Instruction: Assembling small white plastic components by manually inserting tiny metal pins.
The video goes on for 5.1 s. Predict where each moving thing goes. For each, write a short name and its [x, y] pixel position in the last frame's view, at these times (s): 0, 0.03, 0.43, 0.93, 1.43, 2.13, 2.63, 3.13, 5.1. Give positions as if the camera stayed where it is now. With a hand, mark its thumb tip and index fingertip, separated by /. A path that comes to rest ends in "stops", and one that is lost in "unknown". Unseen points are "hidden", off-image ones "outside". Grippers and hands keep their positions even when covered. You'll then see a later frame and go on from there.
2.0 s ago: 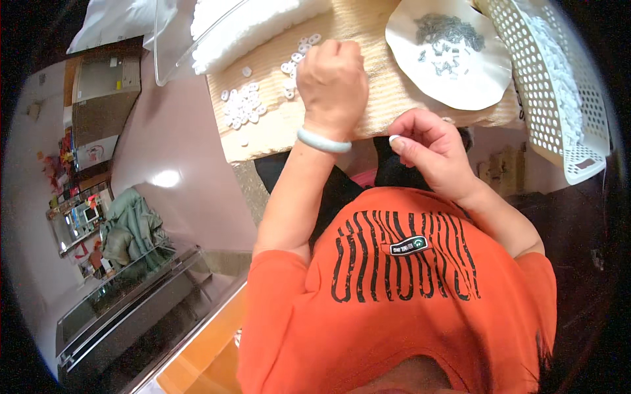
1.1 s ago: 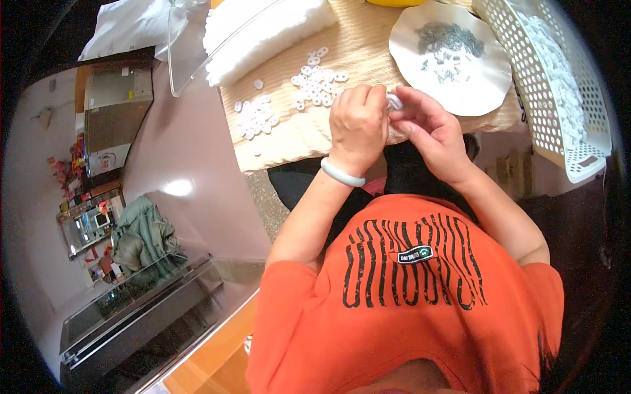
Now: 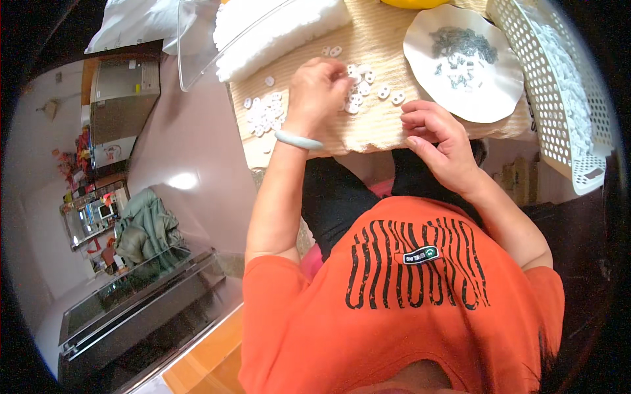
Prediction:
white plastic plunger insert: hidden hidden hidden hidden [399, 98] [440, 137] [425, 149] [420, 145] [457, 121]
left hand: [344, 76]/[338, 68] [351, 82]/[343, 72] [351, 68]/[346, 62] [350, 72]/[350, 66] [396, 102]/[392, 90] [437, 75]/[430, 72] [446, 65]/[445, 60] [445, 59]/[448, 55] [454, 132]/[454, 114]
right hand: [414, 139]/[407, 122] [414, 139]/[407, 122] [415, 141]/[408, 124] [413, 143]/[406, 126] [418, 135]/[413, 121] [446, 143]/[447, 137] [430, 154]/[435, 147] [427, 148]/[431, 143] [467, 121]/[463, 112]

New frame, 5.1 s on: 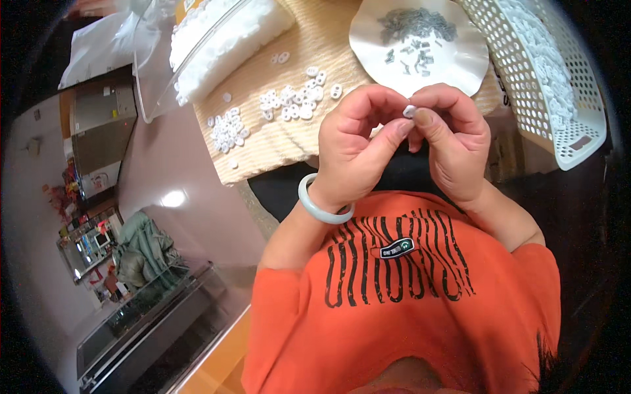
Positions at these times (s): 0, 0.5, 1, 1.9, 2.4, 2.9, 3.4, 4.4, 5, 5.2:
white plastic plunger insert: [409, 111] [410, 143] [406, 155] [402, 154] [396, 156] [398, 169] [397, 156] [409, 167] [402, 147] [409, 136]
small metal spring: hidden [400, 151] [397, 160] [395, 160] [393, 158] [391, 157] [389, 156] hidden [392, 153] [395, 136]
left hand: [407, 124]/[405, 104] [389, 153]/[385, 128] [390, 162]/[375, 142] [386, 161]/[379, 148] [384, 160]/[376, 146] [389, 169]/[383, 157] [388, 163]/[376, 155] [398, 175]/[396, 172] [387, 154]/[387, 160] [358, 115]/[353, 113]
right hand: [420, 110]/[415, 100] [416, 147]/[403, 127] [414, 162]/[399, 137] [410, 161]/[395, 139] [408, 162]/[391, 141] [404, 172]/[389, 154] [408, 160]/[388, 142] [413, 174]/[398, 159] [407, 150]/[392, 131] [413, 139]/[399, 121]

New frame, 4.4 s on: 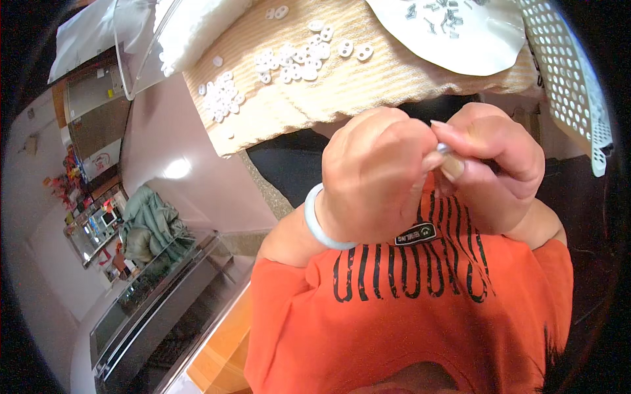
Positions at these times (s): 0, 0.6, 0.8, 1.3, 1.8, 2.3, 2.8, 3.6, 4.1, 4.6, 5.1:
white oval two-hole plastic shell: [345, 48] [345, 48] [345, 48] [345, 48] [345, 48] [388, 85] [428, 124] [384, 103] [379, 58] [339, 64] hidden
white plastic plunger insert: [444, 149] [433, 121] [443, 108] [437, 97] [431, 97] [447, 101] [458, 114] [447, 103] [441, 46] [430, 71] [397, 128]
small metal spring: hidden [421, 127] [426, 106] [424, 94] [427, 96] [430, 98] [441, 116] [433, 101] hidden hidden hidden
left hand: [427, 156]/[428, 153] [415, 128]/[413, 135] [375, 76]/[368, 74] [366, 71]/[367, 69] [356, 57]/[350, 51] [387, 93]/[395, 71] [425, 135]/[421, 121] [389, 112]/[390, 84] [382, 63]/[382, 48] [340, 67]/[340, 56] [380, 31]/[376, 23]
right hand: [446, 157]/[432, 138] [440, 125]/[422, 99] [449, 112]/[431, 87] [445, 104]/[431, 81] [438, 103]/[425, 84] [453, 107]/[440, 83] [463, 121]/[450, 97] [459, 101]/[440, 91] [447, 54]/[442, 45] [437, 79]/[436, 72] [410, 134]/[409, 126]

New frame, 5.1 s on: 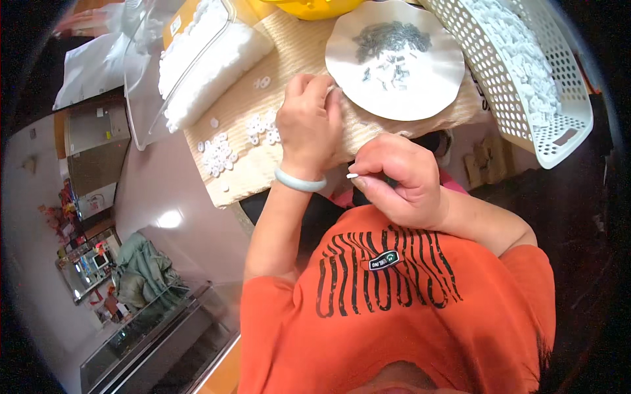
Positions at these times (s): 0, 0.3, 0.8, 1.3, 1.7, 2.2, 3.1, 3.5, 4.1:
white plastic plunger insert: [352, 175] [352, 179] [347, 179] [339, 206] [341, 201] [346, 195] [350, 185] [405, 155] [395, 169]
left hand: [340, 96]/[336, 89] [382, 90]/[377, 88] [371, 81]/[374, 79] [365, 130]/[365, 115] [360, 135]/[362, 124] [405, 52]/[405, 44] [378, 54]/[370, 52] [367, 129]/[376, 139] [376, 167]/[370, 166]
right hand: [363, 178]/[360, 173] [363, 179]/[361, 175] [361, 178]/[359, 174] [354, 205]/[350, 201] [355, 200]/[352, 196] [360, 194]/[357, 190] [363, 184]/[361, 180] [404, 162]/[408, 152] [397, 177]/[397, 171]

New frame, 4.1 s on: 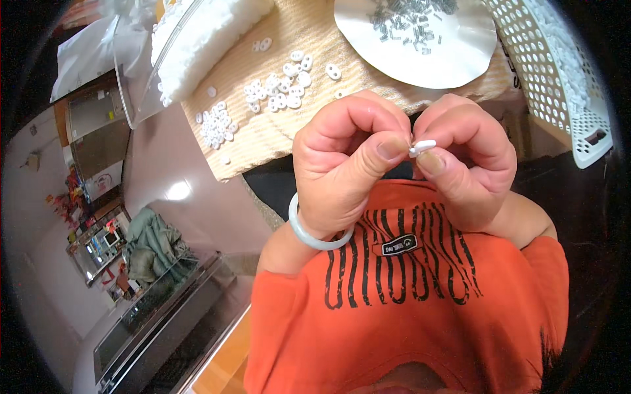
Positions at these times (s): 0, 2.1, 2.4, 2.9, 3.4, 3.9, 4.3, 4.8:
white oval two-hole plastic shell: [333, 71] [333, 71] [333, 71] [336, 77] [369, 135] [384, 125] [369, 140] [371, 141]
white plastic plunger insert: [423, 147] [397, 148] [398, 143] [403, 131] [417, 129] [409, 125] [408, 132] [400, 145]
small metal spring: hidden [383, 149] [382, 143] [387, 130] [404, 127] [396, 123] [394, 132] [385, 146]
left hand: [401, 144]/[394, 141] [383, 145]/[382, 144] [331, 74]/[322, 71] [346, 82]/[344, 68] [372, 144]/[371, 115] [379, 142]/[377, 134] [379, 151]/[374, 113] [375, 159]/[370, 118]
right hand: [425, 157]/[426, 150] [401, 155]/[403, 157] [403, 150]/[408, 153] [406, 135]/[411, 136] [424, 131]/[420, 131] [419, 132]/[409, 129] [415, 135]/[408, 136] [409, 148]/[405, 150]

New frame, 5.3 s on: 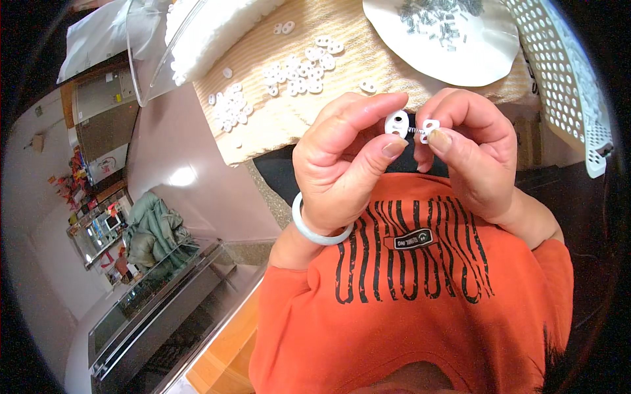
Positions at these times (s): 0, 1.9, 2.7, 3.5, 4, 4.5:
white oval two-hole plastic shell: [396, 124] [402, 143] [409, 142] [401, 145] [396, 143] [396, 133]
white plastic plunger insert: [430, 130] [416, 151] [421, 146] [409, 159] [406, 153] [412, 139]
left hand: [403, 144]/[395, 100] [395, 132]/[395, 148] [402, 136]/[398, 150] [396, 132]/[399, 152] [393, 134]/[394, 148] [393, 128]/[397, 145]
right hand: [438, 134]/[435, 138] [415, 160]/[400, 129] [417, 157]/[404, 118] [410, 168]/[398, 121] [401, 164]/[393, 130] [409, 151]/[400, 111]

